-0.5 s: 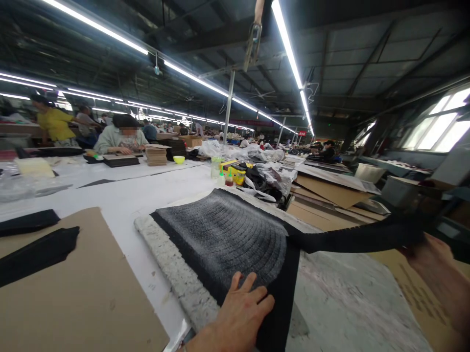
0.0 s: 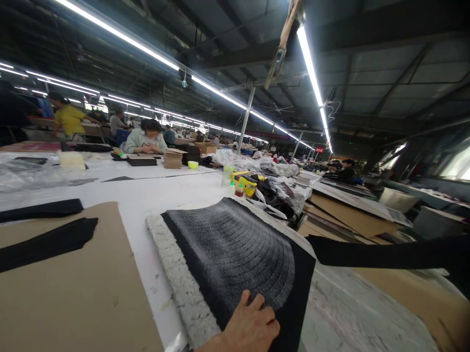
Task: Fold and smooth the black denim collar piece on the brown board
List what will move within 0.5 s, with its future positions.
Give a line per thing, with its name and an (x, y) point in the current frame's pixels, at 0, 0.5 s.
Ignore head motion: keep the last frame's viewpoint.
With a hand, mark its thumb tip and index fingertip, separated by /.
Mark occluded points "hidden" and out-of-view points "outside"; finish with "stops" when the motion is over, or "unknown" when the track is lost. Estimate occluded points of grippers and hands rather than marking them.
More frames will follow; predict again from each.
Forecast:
left hand: (275, 332)/(271, 329) (231, 292)/(230, 269)

